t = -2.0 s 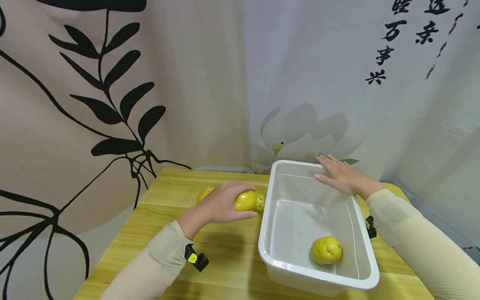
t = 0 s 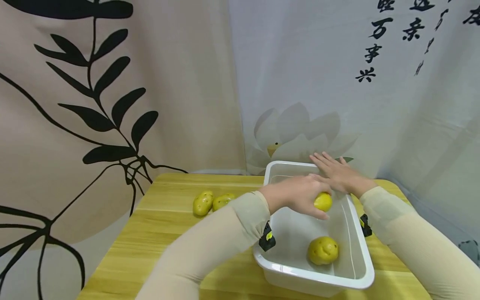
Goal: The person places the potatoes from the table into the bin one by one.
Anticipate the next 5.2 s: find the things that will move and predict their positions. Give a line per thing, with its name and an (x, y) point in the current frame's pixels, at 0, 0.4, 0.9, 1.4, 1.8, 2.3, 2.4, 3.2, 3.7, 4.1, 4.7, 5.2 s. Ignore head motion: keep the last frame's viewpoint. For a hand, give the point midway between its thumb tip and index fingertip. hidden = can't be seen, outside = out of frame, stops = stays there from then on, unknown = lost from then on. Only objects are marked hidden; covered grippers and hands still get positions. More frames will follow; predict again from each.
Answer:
yellow potato: (322, 202) (330, 213) (330, 218) (325, 226) (322, 229) (321, 231) (321, 232) (312, 235) (306, 233) stops
left hand: (325, 207) (333, 218) (335, 223) (333, 234) (329, 238) (329, 239) (330, 241) (327, 245) (331, 241) (331, 239) (329, 238) (312, 217)

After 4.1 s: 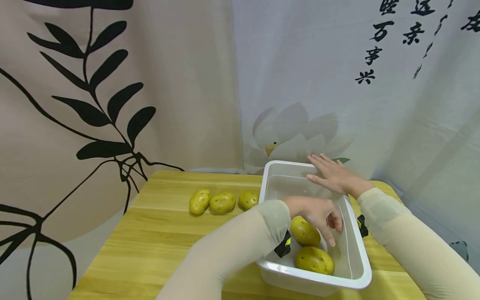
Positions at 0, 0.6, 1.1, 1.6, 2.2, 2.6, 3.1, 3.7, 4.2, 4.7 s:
left hand: (331, 238) (329, 237) (313, 217) (271, 188) (235, 180) (220, 179) (211, 182) (204, 191) stops

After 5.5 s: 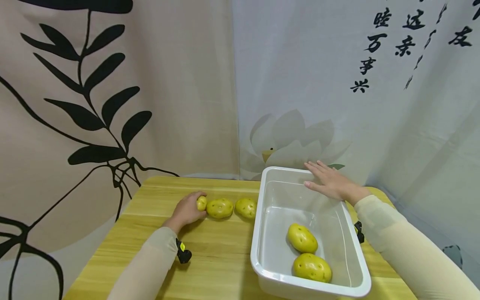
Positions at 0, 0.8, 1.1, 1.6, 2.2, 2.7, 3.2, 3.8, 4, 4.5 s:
yellow potato: (199, 205) (198, 206) (197, 208) (196, 214) (196, 219) (195, 220) (195, 220) (202, 216) (205, 214) (213, 210)
left hand: (203, 203) (201, 204) (200, 207) (199, 211) (199, 217) (198, 218) (198, 218) (205, 213) (208, 212) (216, 208)

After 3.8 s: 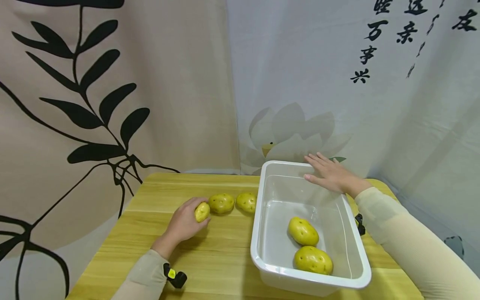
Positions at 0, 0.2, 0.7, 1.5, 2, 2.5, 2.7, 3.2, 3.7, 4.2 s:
yellow potato: (201, 212) (204, 210) (211, 206) (228, 200) (246, 198) (271, 198) (282, 199) (305, 201) (323, 214) (329, 219)
left hand: (205, 209) (208, 207) (216, 204) (235, 199) (252, 198) (278, 201) (287, 203) (308, 206) (324, 220) (331, 226)

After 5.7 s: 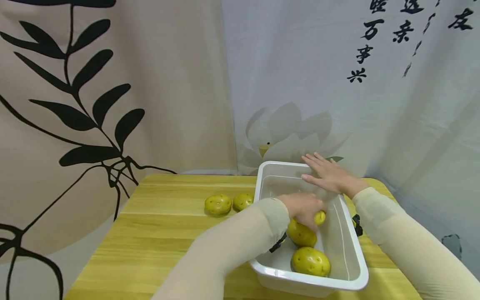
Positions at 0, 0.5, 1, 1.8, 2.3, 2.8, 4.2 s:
left hand: (316, 223) (318, 227) (316, 228) (321, 224) (323, 225) (327, 228) (280, 189)

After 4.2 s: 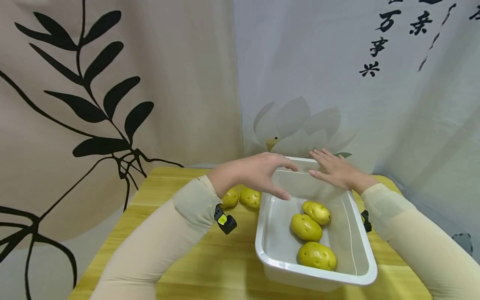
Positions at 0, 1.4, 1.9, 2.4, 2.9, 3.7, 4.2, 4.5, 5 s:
left hand: (289, 183) (230, 181) (227, 192) (232, 195) (235, 199) (229, 201) (226, 202) stops

